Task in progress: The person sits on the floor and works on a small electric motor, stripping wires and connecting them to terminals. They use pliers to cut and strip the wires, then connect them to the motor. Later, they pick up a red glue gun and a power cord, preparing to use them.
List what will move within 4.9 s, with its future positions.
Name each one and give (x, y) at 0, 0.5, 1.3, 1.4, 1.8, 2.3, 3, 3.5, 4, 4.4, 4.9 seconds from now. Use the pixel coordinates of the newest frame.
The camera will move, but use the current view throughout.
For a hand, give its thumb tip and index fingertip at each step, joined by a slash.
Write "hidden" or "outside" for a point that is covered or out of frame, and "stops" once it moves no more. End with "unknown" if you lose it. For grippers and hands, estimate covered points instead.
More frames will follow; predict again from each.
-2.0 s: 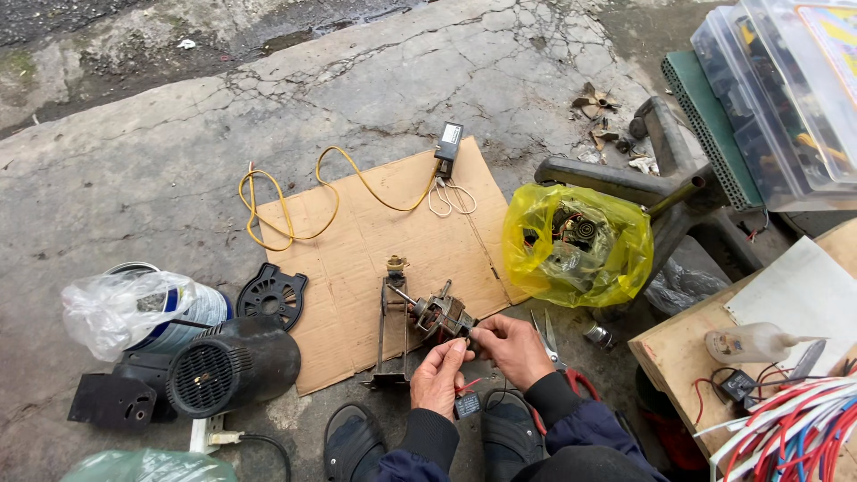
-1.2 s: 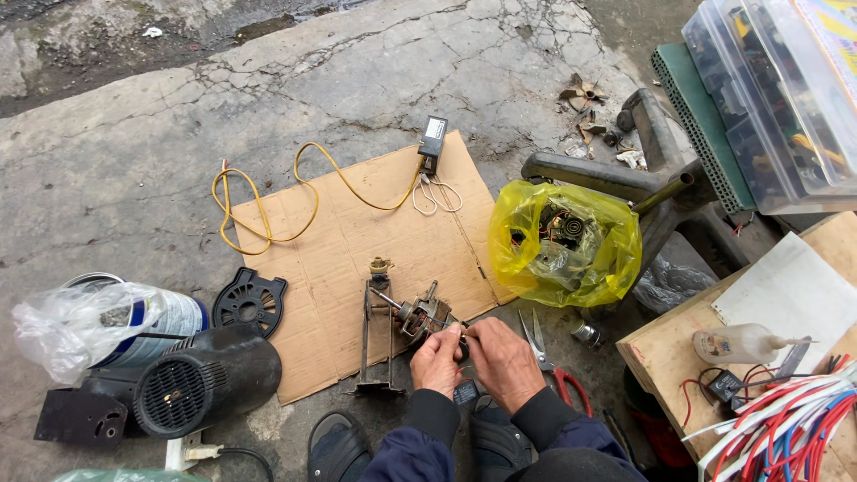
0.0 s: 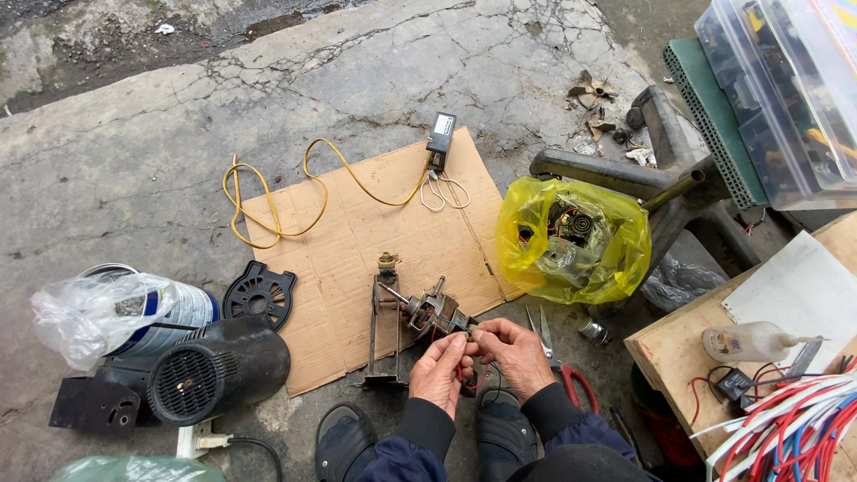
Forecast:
small black capacitor with red leads: (469, 384) (467, 382) (457, 387) (455, 383) (456, 386) (455, 386) (444, 388) (448, 388) (444, 379) stops

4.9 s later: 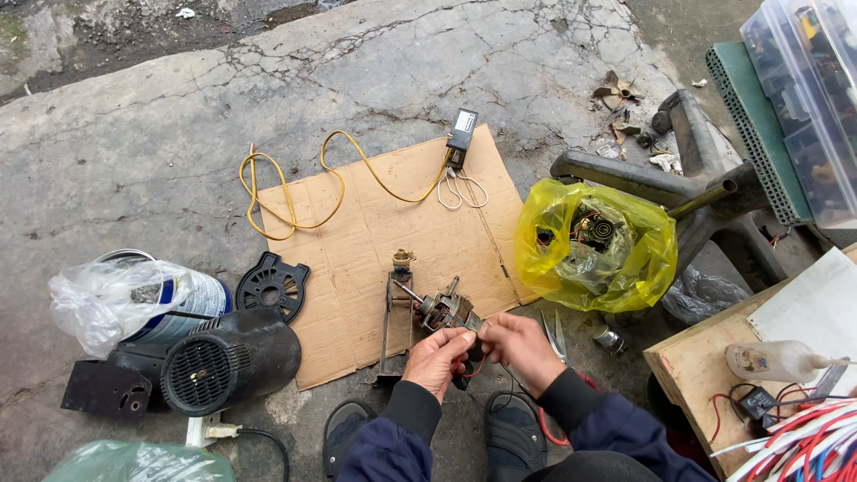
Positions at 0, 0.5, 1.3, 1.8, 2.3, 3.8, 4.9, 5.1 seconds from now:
left hand: (474, 341)/(472, 338) (470, 342)/(468, 341) (470, 342)/(472, 342) (470, 342)/(469, 343) (471, 340)/(471, 339) (468, 337)/(464, 339) (431, 331)/(436, 337) (429, 329)/(434, 334)
right hand: (483, 340)/(483, 346) (480, 341)/(479, 338) (482, 346)/(485, 340) (486, 343)/(485, 347) (484, 342)/(484, 349) (480, 339)/(477, 338) (448, 333)/(473, 352) (471, 337)/(476, 343)

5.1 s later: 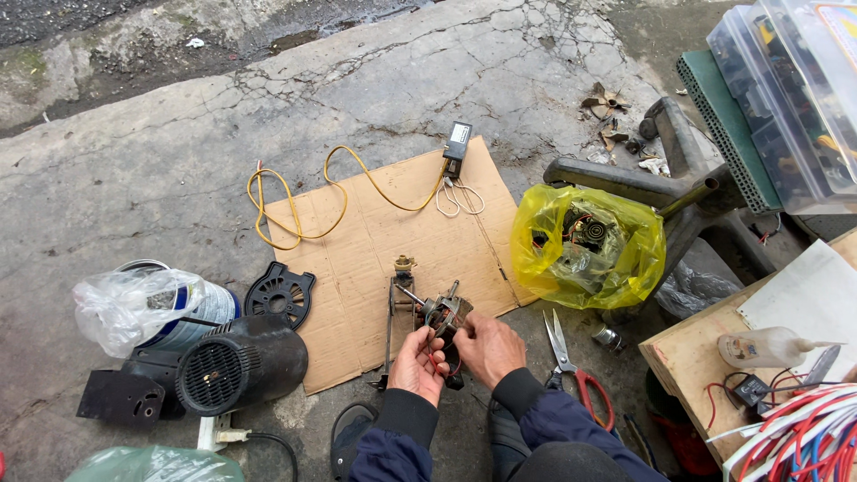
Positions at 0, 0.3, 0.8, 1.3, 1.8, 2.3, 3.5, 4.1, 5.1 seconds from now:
small black capacitor with red leads: (454, 380) (459, 375) (468, 370) hidden hidden hidden (441, 370) (431, 355) (418, 357)
bundle of red, white and blue tubing: (802, 431) (802, 431) (802, 431) (802, 431) (802, 431) (802, 431) (802, 431) outside outside
left hand: (426, 334)/(431, 339) (427, 333)/(433, 337) (443, 340)/(450, 342) (461, 368)/(436, 347) (459, 377)/(458, 378) (483, 370)/(484, 371) (433, 339)/(436, 337) (424, 328)/(431, 328) (410, 320)/(421, 317)
right hand: (466, 340)/(471, 346) (482, 325)/(470, 345) (484, 362)/(487, 359) (481, 347)/(476, 357) (475, 357)/(466, 360) (502, 338)/(493, 355) (695, 476)/(693, 477) outside outside

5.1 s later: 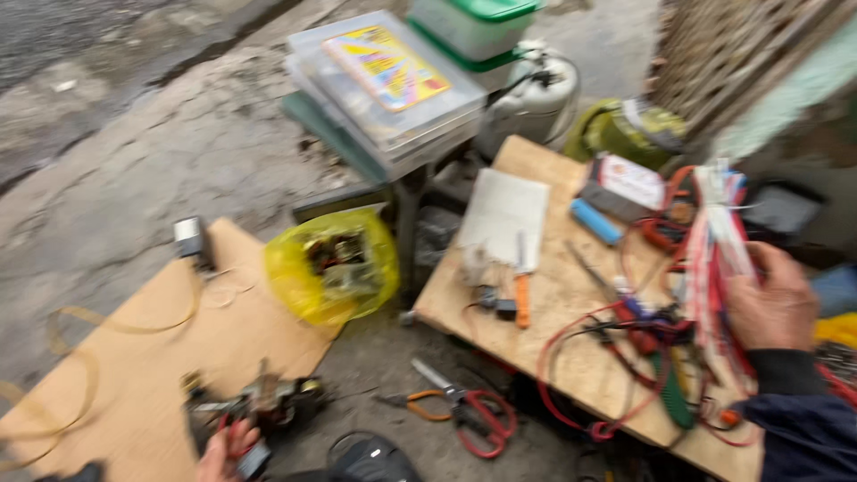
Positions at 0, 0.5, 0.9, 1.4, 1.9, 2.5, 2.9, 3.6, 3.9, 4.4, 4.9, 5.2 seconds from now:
small metal electric motor: (274, 400) (274, 400) (274, 400) (271, 400) (293, 347) (274, 346) stops
small black capacitor with red leads: (253, 459) outside outside (312, 465) (284, 418) (242, 416) (234, 415) (259, 410) (245, 422) stops
bundle of red, white and blue tubing: (716, 274) (617, 259) stops
left hand: (220, 433)/(238, 420) outside outside (282, 449)/(294, 445) (265, 420)/(282, 422) (223, 418)/(231, 414) (244, 399)/(248, 400) (274, 388)/(277, 383) (266, 398)/(268, 390) stops
right hand: (743, 283)/(746, 251) (422, 410)/(402, 379) (348, 418)/(340, 410) (299, 423)/(298, 380) (319, 364)/(322, 334) (233, 431)/(232, 406) (273, 416)/(268, 412) (295, 344)/(292, 343) (280, 358)/(282, 356) (274, 362)/(277, 360) stops

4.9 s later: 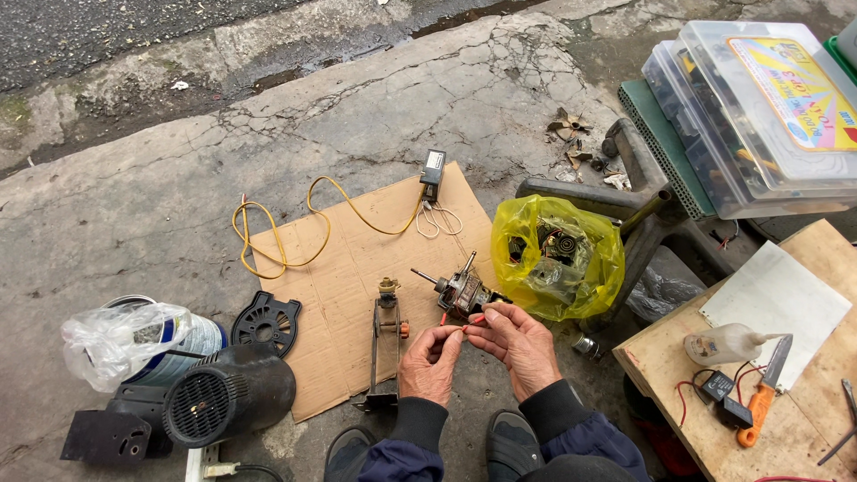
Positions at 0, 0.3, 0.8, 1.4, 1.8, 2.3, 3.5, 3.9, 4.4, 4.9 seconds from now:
small metal electric motor: (463, 295) (463, 295) (463, 295) (463, 295) (467, 296) (458, 306) outside outside outside outside
small black capacitor with red leads: (435, 353) (436, 352) (437, 354) hidden hidden hidden hidden (781, 472) (785, 476) (790, 480)
left hand: (459, 341)/(463, 338) (460, 341)/(464, 339) (463, 344)/(466, 343) (471, 352)/(468, 338) (435, 341)/(438, 336) (428, 333)/(426, 330) outside/(803, 479) (781, 463)/(780, 455) (776, 462)/(768, 449) (807, 463)/(801, 459)
right hand: (488, 319)/(486, 316) (487, 318)/(485, 317) (480, 319)/(480, 329) (470, 336)/(474, 343) (479, 317)/(492, 298) (452, 330)/(468, 294) outside outside outside outside

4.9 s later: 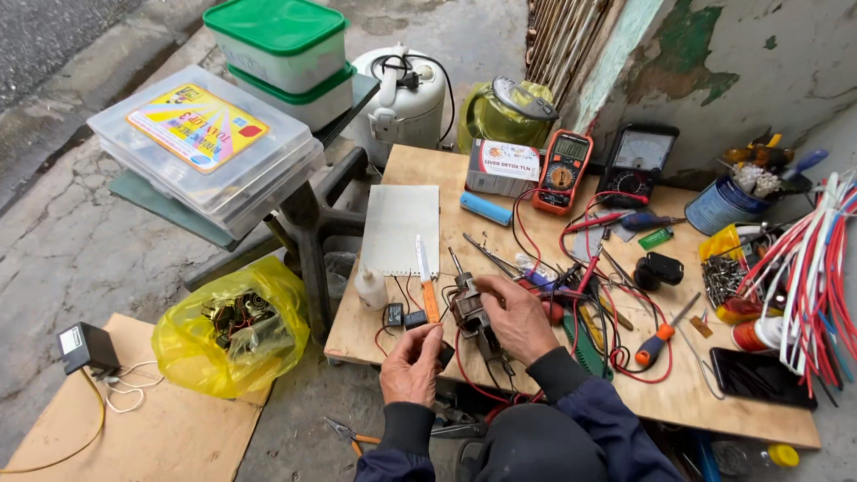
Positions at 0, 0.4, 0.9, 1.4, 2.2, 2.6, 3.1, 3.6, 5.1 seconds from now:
left hand: (438, 338)/(441, 335) (410, 325)/(413, 327) (431, 345)/(435, 339) (485, 346)/(487, 344) (493, 340)/(493, 338) (490, 340)/(491, 339) (491, 337)/(494, 344) (492, 337)/(494, 347) (484, 338)/(485, 346)
right hand: (484, 300)/(474, 289) (466, 330)/(476, 329) (463, 338)/(469, 345) (501, 337)/(497, 342) (504, 338)/(498, 348) (497, 333)/(499, 350) (497, 336)/(503, 352) (517, 345)/(512, 326) (490, 341)/(490, 334)

